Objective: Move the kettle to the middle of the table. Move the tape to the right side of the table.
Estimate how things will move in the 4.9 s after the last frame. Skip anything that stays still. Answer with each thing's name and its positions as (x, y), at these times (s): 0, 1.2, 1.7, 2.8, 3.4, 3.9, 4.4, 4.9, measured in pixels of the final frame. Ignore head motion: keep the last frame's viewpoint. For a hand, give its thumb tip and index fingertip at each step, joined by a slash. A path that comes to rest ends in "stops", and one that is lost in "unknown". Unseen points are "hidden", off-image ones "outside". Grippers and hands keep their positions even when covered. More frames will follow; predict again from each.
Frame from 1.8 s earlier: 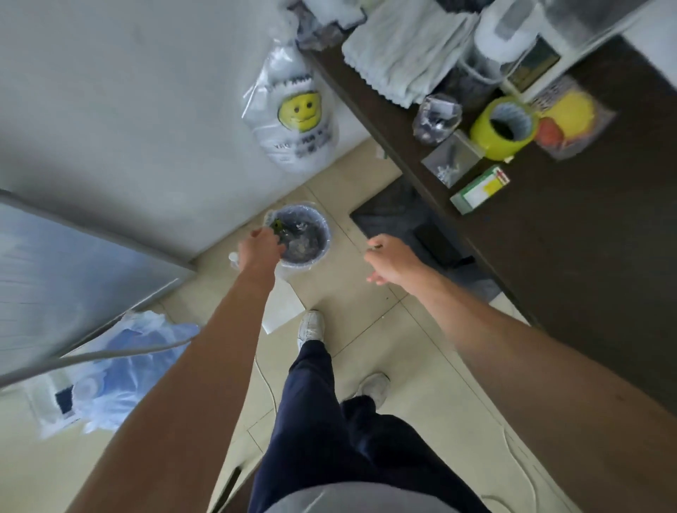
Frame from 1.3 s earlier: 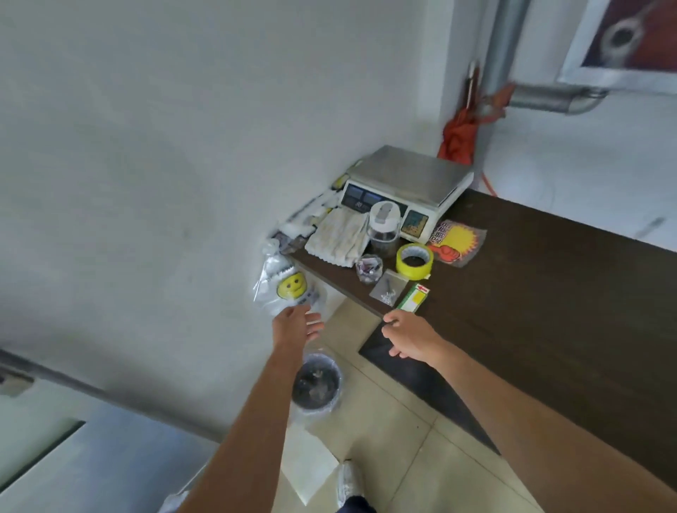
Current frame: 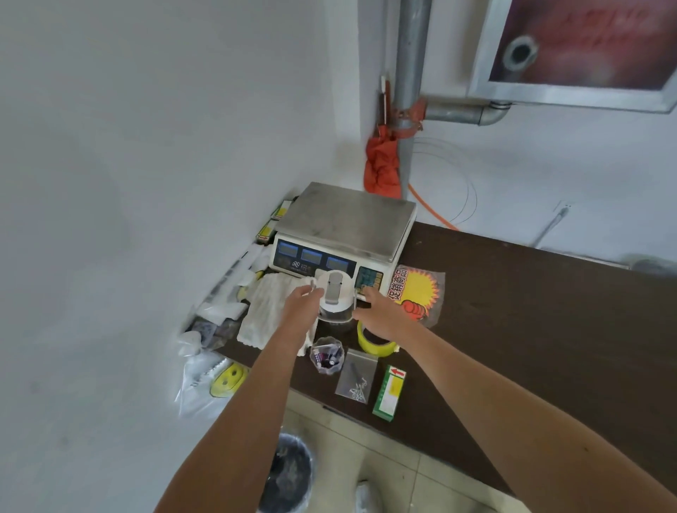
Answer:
clear bottle with white lid and handle: (336, 297) (338, 292) (383, 268) (551, 305) stops
left hand: (321, 290)/(312, 287) (325, 306)/(320, 300) (369, 271)/(372, 264) (545, 303)/(533, 289) (538, 308)/(531, 282) (522, 309)/(514, 285) (467, 309)/(464, 293) (379, 325)/(381, 317)
right hand: (354, 313)/(365, 288) (358, 298)/(354, 300) (404, 271)/(410, 268) (590, 312)/(585, 295) (586, 310)/(587, 283) (585, 309)/(586, 289) (528, 296)/(533, 263) (433, 332)/(419, 314)

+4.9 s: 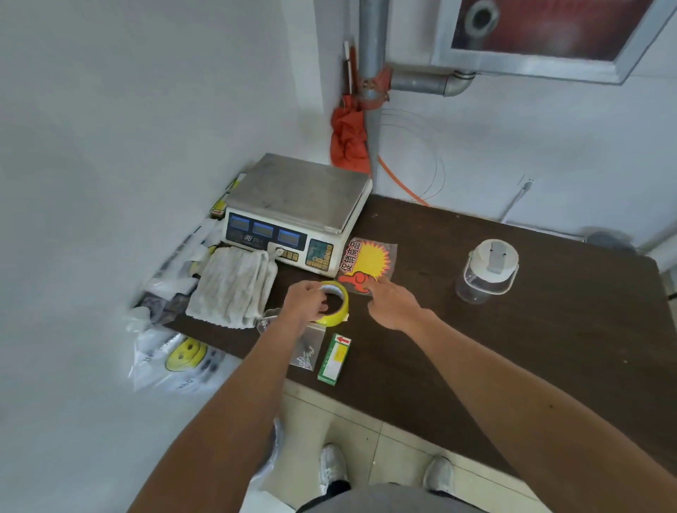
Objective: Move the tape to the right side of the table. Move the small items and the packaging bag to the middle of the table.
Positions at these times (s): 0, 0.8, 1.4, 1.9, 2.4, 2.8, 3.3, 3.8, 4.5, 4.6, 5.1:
yellow tape roll: (332, 303) (329, 303) (344, 293) (407, 303) (465, 322) (508, 334) (535, 331) stops
left hand: (321, 295)/(325, 287) (323, 302)/(317, 307) (335, 290)/(334, 295) (404, 297)/(402, 299) (469, 318)/(458, 320) (518, 333)/(502, 333) (549, 336)/(535, 335) (547, 342)/(519, 327) (442, 312)/(431, 307) (420, 307)/(408, 303) (302, 294)/(306, 298)
right hand: (372, 300)/(362, 284) (333, 311)/(334, 315) (355, 284)/(353, 288) (431, 297)/(429, 303) (500, 315)/(498, 320) (552, 328)/(551, 330) (580, 330)/(577, 333) (563, 332)/(575, 332) (473, 313)/(472, 317) (457, 310)/(455, 315) (349, 299)/(347, 311)

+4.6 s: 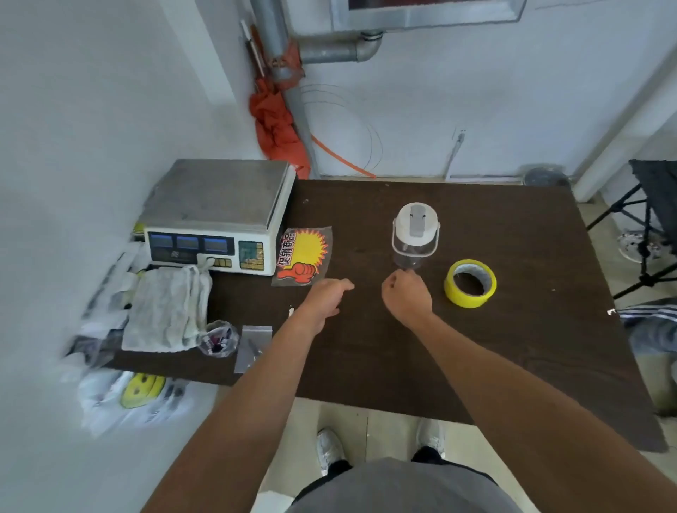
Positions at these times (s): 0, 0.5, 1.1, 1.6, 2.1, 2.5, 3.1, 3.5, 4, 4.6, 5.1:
small clear cup of clips: (218, 338) (219, 338) (221, 337) (228, 322) (309, 281) (362, 274) stops
left hand: (352, 287)/(343, 284) (228, 303)/(232, 306) (192, 347)/(196, 352) (208, 327)/(205, 334) (292, 273)/(298, 286) (363, 268)/(356, 278) (355, 278)/(358, 279) (353, 280)/(359, 281) (337, 277)/(340, 277) (285, 289)/(291, 292) (240, 315)/(246, 313)
right hand: (388, 281)/(389, 286) (278, 296)/(281, 309) (209, 353)/(229, 326) (216, 322)/(238, 307) (309, 270)/(323, 264) (373, 269)/(383, 260) (375, 274)/(379, 264) (372, 272)/(378, 262) (357, 271)/(366, 262) (329, 278)/(336, 259) (293, 298)/(294, 294)

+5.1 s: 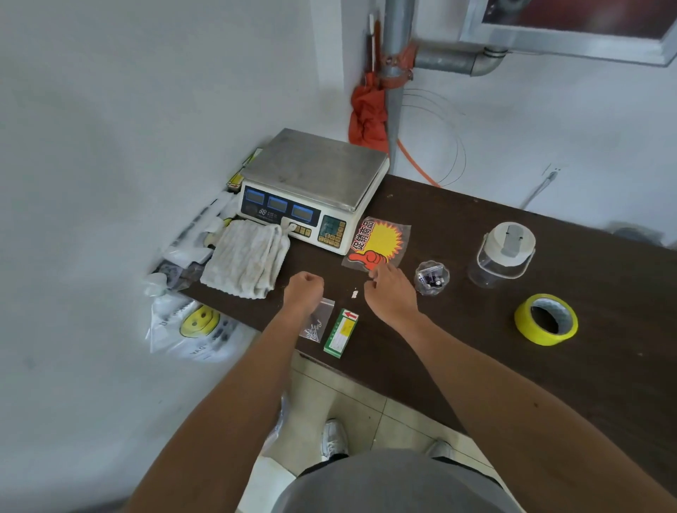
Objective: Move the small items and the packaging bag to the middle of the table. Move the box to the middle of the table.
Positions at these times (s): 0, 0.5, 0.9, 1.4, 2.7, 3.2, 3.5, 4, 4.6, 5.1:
small zip bag of screws: (316, 320) (316, 320) (310, 316) (314, 316) (452, 302) (482, 321) (471, 318) stops
left hand: (318, 281)/(322, 281) (285, 306)/(289, 313) (286, 319)/(287, 324) (295, 316)/(297, 318) (447, 305)/(455, 303) (449, 319)/(448, 319) (428, 306)/(428, 307) (367, 283)/(368, 283) (314, 316)/(315, 319) (329, 340)/(318, 364)
right hand: (373, 280)/(373, 276) (326, 311)/(326, 309) (299, 323)/(305, 321) (305, 316)/(312, 316) (456, 319)/(454, 325) (494, 340)/(487, 339) (490, 321)/(501, 331) (435, 307)/(438, 314) (368, 320)/(376, 306) (345, 327)/(353, 313)

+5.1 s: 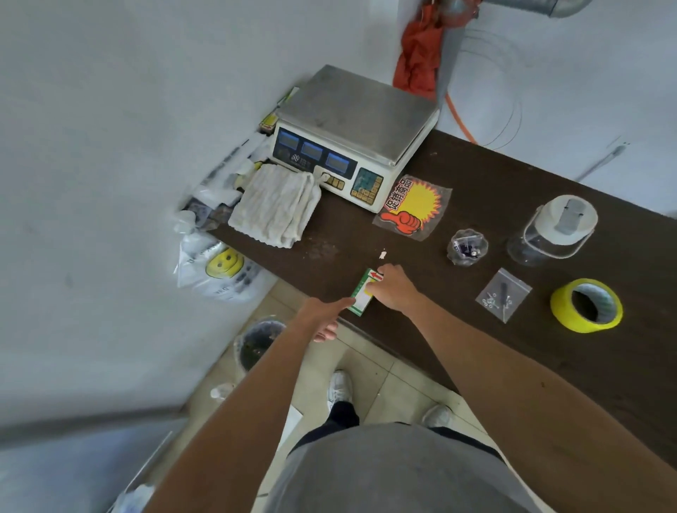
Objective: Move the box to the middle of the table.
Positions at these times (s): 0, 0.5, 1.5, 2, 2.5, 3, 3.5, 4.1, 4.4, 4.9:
small green, white and yellow box: (365, 291) (347, 306) (433, 320) (452, 329) (449, 325) (448, 327) (460, 325) (453, 326) stops
left hand: (353, 298)/(339, 319) (344, 309)/(339, 315) (423, 325)/(421, 315) (439, 329)/(436, 311) (436, 324)/(426, 301) (435, 329)/(427, 302) (442, 318)/(437, 308) (428, 317)/(430, 313) (430, 320)/(434, 318) (429, 324)/(440, 325)
right hand: (370, 287)/(379, 274) (357, 301)/(367, 290) (449, 334)/(459, 323) (468, 345)/(476, 332) (465, 339)/(474, 330) (463, 337)/(469, 327) (476, 333)/(482, 324) (476, 331)/(483, 326) (474, 334)/(477, 327) (469, 334)/(475, 324)

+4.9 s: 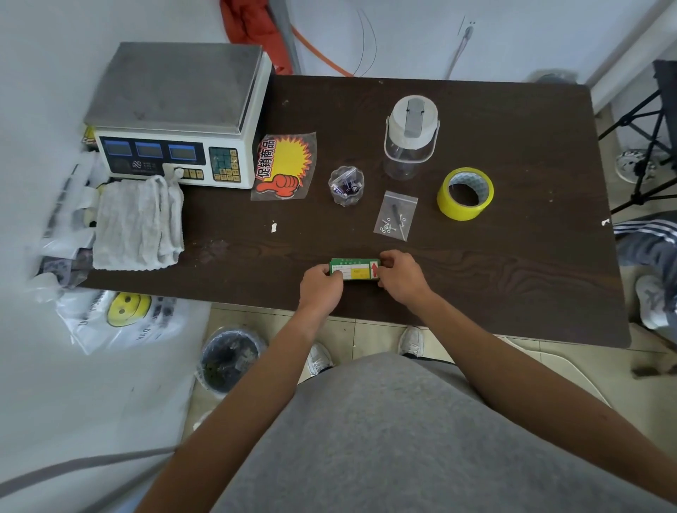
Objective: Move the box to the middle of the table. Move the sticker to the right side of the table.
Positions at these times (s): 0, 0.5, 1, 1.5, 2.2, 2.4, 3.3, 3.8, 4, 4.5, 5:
yellow and orange starburst sticker pack: (284, 165) (284, 165) (284, 165) (284, 165) (284, 165) (284, 165) (284, 165) (284, 165) (282, 165) (272, 164) (278, 203)
left hand: (335, 275)/(346, 271) (337, 271)/(337, 263) (339, 281)/(340, 246) (334, 278)/(337, 256) (333, 280)/(337, 256) (331, 288)/(329, 253) (276, 245)/(275, 220) (249, 245)/(255, 234) (250, 252)/(256, 242) (264, 220)/(275, 228) (271, 214)/(280, 220)
right hand: (376, 267)/(381, 254) (372, 270)/(378, 254) (368, 283)/(370, 256) (370, 281)/(374, 258) (368, 280)/(370, 259) (363, 287)/(369, 257) (302, 240)/(309, 209) (288, 220)/(293, 187) (289, 216)/(296, 187) (279, 217)/(272, 187) (269, 250)/(259, 237)

